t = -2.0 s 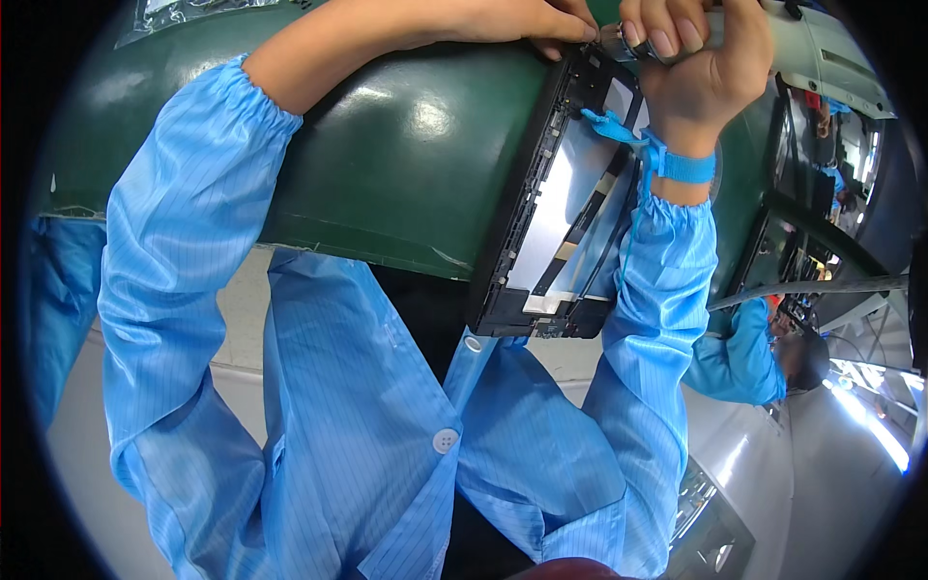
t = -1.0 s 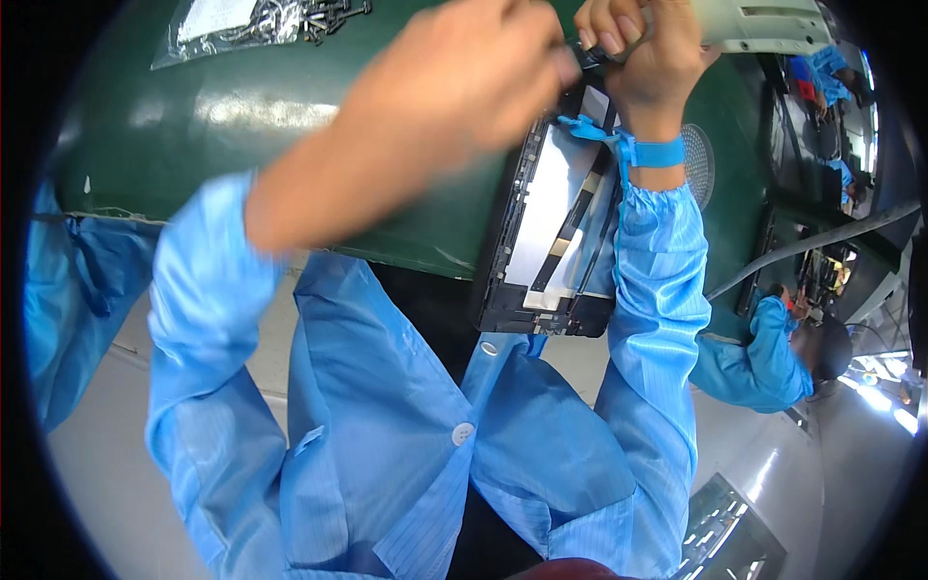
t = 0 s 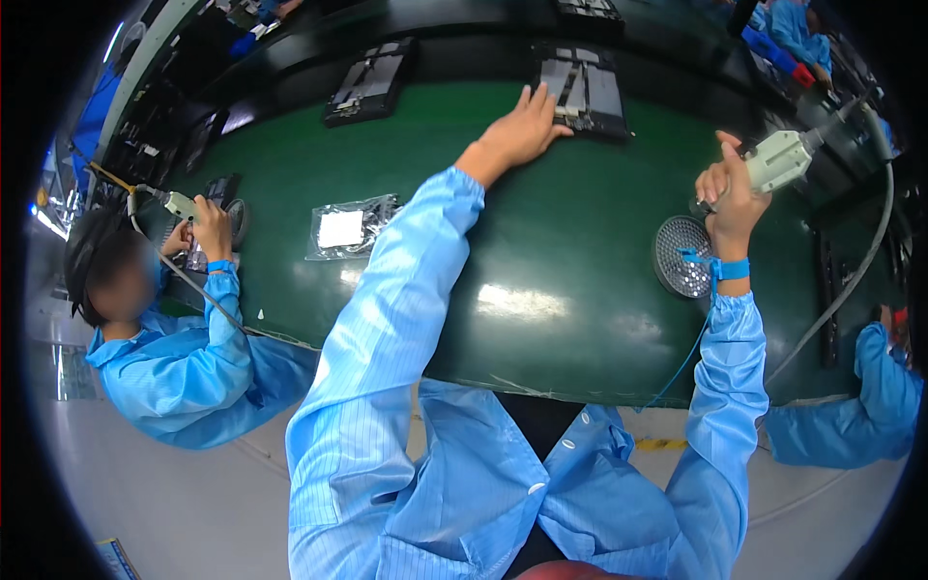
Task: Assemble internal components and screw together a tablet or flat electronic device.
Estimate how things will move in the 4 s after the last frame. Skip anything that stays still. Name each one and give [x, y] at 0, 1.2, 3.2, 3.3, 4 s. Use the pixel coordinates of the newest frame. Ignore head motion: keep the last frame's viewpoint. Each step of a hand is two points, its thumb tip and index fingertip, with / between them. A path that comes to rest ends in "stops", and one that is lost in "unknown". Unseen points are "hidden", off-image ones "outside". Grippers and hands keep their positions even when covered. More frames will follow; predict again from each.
pale green electric screwdriver: [763, 168] [773, 211] [765, 193] stops
round perforated screw tray: [687, 257] [687, 257] [687, 257] [687, 257] [650, 263]
left hand: [571, 134]/[554, 94] [558, 225]/[559, 212] [611, 296]/[633, 251] [609, 295]/[631, 250] [613, 299]/[625, 254]
right hand: [727, 145]/[718, 134] [744, 194]/[730, 187] [728, 174]/[709, 158] [727, 172]/[708, 157] [719, 175]/[702, 158]

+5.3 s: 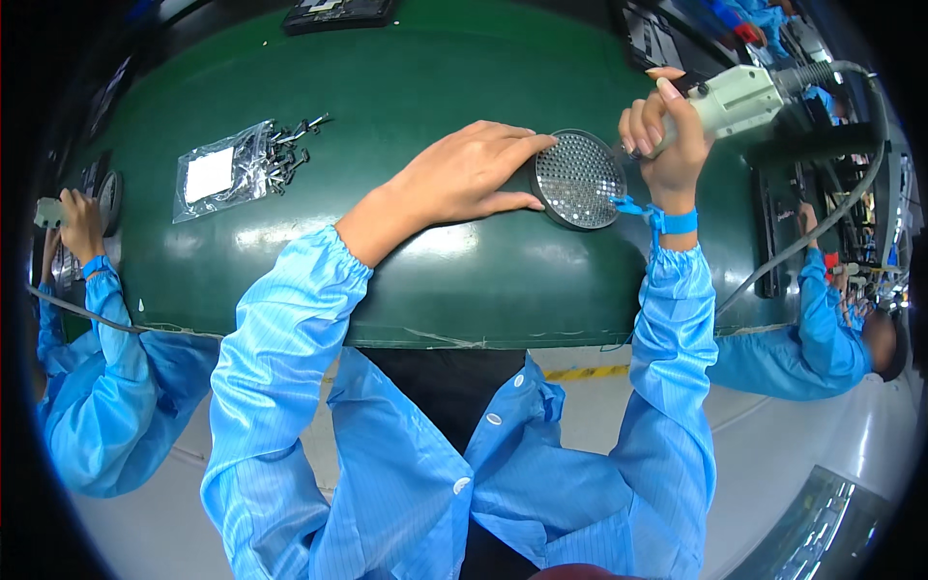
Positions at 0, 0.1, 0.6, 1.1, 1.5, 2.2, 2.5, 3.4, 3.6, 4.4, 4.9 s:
pale green electric screwdriver: [718, 109] [715, 108] [716, 109] [702, 107] [703, 116] [721, 124] [721, 127] [722, 125] [730, 122] [716, 120] [714, 115]
open black tablet chassis: [652, 36] [652, 36] [652, 36] [652, 36] [633, 11] [450, 225] [466, 240] stops
small black flex component: hidden hidden hidden hidden hidden hidden hidden [354, 78] [384, 112] [409, 120] [411, 118]
left hand: [537, 205]/[554, 141] [535, 202]/[554, 141] [532, 202]/[553, 147] [620, 26]/[571, 10] [617, 11]/[587, 5] [404, 261]/[360, 209] [367, 203]/[349, 200] [348, 97]/[350, 63] [380, 119]/[381, 102] [401, 124]/[396, 117] [405, 126]/[402, 118]
right hand: [667, 87]/[649, 69] [664, 87]/[648, 68] [662, 86]/[646, 71] [645, 90]/[637, 80] [635, 97]/[631, 83] [676, 102]/[657, 83] [690, 105]/[670, 86] [674, 101]/[654, 78] [674, 102]/[650, 77] [667, 103]/[646, 77] [665, 101]/[645, 77]

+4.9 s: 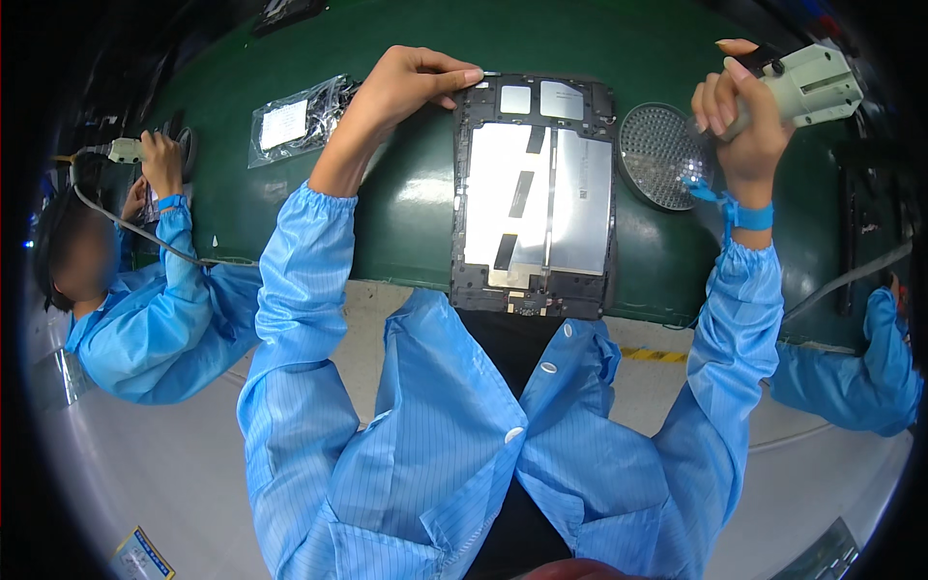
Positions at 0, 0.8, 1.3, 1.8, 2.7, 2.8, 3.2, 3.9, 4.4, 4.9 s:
pale green electric screwdriver: [792, 90] outside outside outside outside outside outside outside [564, 20] [787, 44]
open black tablet chassis: [534, 196] [542, 195] [541, 202] [530, 199] [530, 203] [533, 202] [533, 204] [543, 208] [520, 148] outside
left hand: [482, 81]/[480, 74] [478, 79]/[484, 79] [486, 83]/[495, 83] [476, 83]/[483, 91] [474, 82]/[478, 92] [479, 81]/[479, 96] [480, 80]/[479, 99] [462, 125]/[452, 112] [520, 263]/[489, 184] [514, 12]/outside
right hand: [741, 69]/[720, 44] outside outside outside outside outside outside/[448, 12] outside/[434, 12] outside [741, 14]/[731, 12]

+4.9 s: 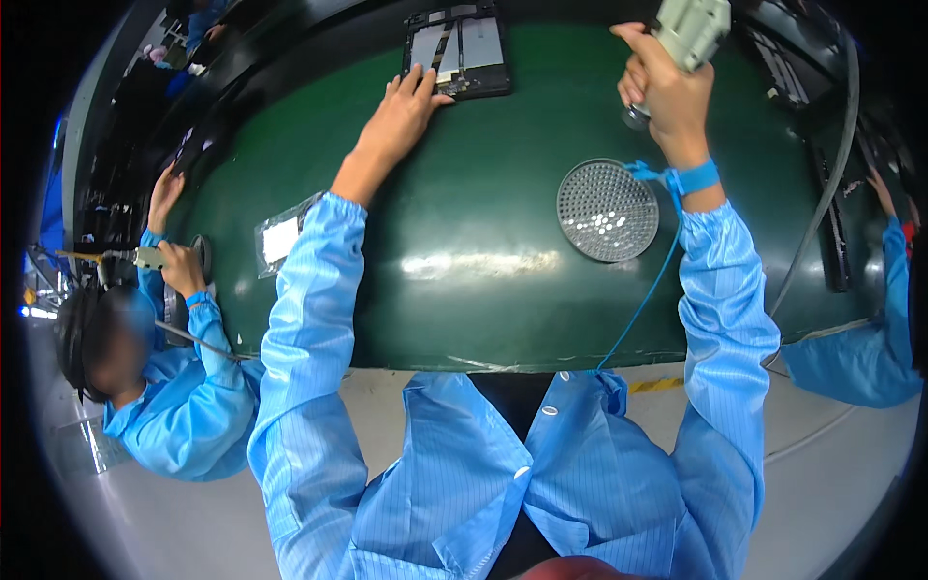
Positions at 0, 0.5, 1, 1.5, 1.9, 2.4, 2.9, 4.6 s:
pale green electric screwdriver: [682, 41] [719, 99] [731, 124] [727, 127] [724, 127] [714, 123] [715, 115] [659, 116]
open black tablet chassis: [458, 51] [378, 65] stops
left hand: [447, 101]/[432, 70] [451, 87]/[440, 63] [456, 167]/[455, 149] [456, 171]/[454, 159] [456, 168]/[455, 156] [458, 170]/[459, 156] [454, 167]/[459, 152] [411, 151]/[420, 126]
right hand: [627, 33]/[619, 35] [667, 84]/[649, 81] [685, 111]/[656, 111] [683, 117]/[654, 116] [679, 118]/[649, 113] [664, 113]/[633, 107] [656, 108]/[625, 103] [584, 169]/[580, 142]

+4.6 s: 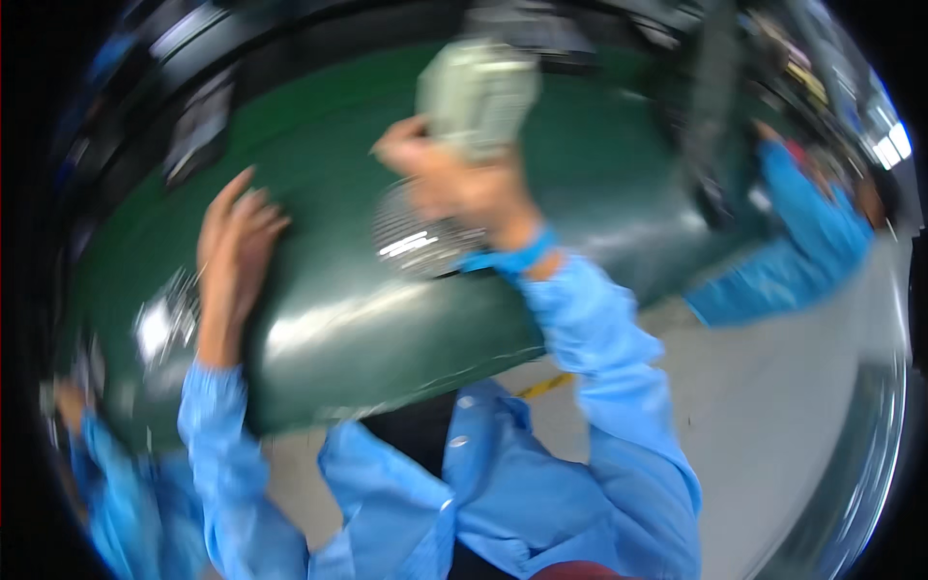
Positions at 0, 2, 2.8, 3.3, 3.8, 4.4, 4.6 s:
pale green electric screwdriver: [473, 109] [423, 144] [508, 106] [516, 100] [497, 98] [500, 98] [508, 100]
open black tablet chassis: [534, 32] [459, 20] [328, 309] [340, 303] stops
small black flex component: hidden hidden [196, 369] [198, 338] [190, 252] [249, 229] [255, 227]
left hand: [245, 210]/[252, 182] outside [285, 335]/[248, 299] [215, 349]/[206, 345] [190, 240]/[192, 224] [250, 229]/[254, 222] [253, 229]/[260, 226]
right hand: [402, 184]/[394, 158] [360, 185]/[357, 173] [455, 115]/[433, 113] [464, 110]/[438, 107] [453, 116]/[429, 109] stops

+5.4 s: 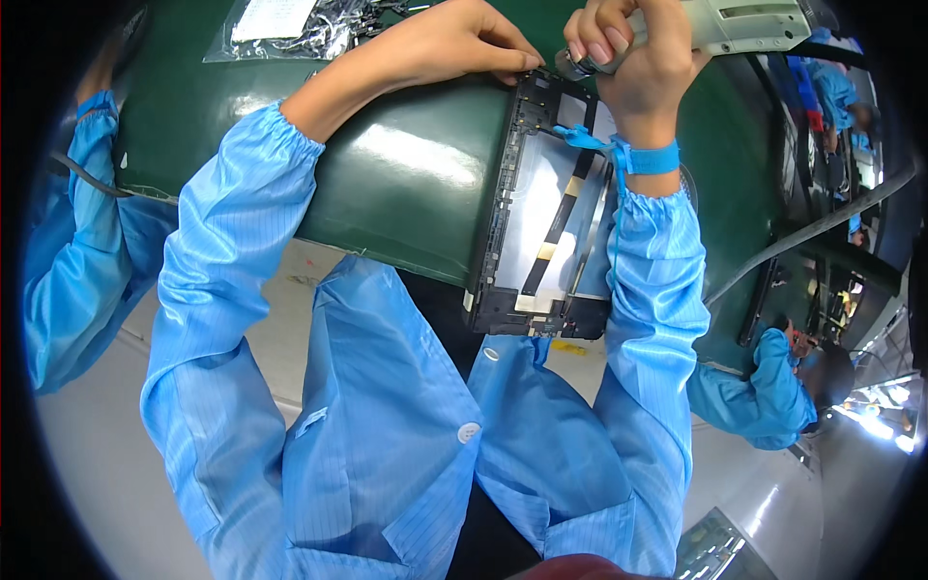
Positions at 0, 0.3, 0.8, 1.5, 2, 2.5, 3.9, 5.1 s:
pale green electric screwdriver: [710, 25] [691, 22] [699, 23] [681, 7] [686, 15] [631, 29] [763, 206] [756, 199]
left hand: [542, 67]/[534, 74] [542, 62]/[532, 71] [541, 60]/[537, 65] [546, 61]/[534, 72] [549, 60]/[535, 70] [502, 327]/[524, 245] [538, 77]/[555, 59] [536, 80]/[548, 64]
right hand: outside outside outside outside outside outside [740, 172]/[723, 150] [735, 162]/[719, 147]

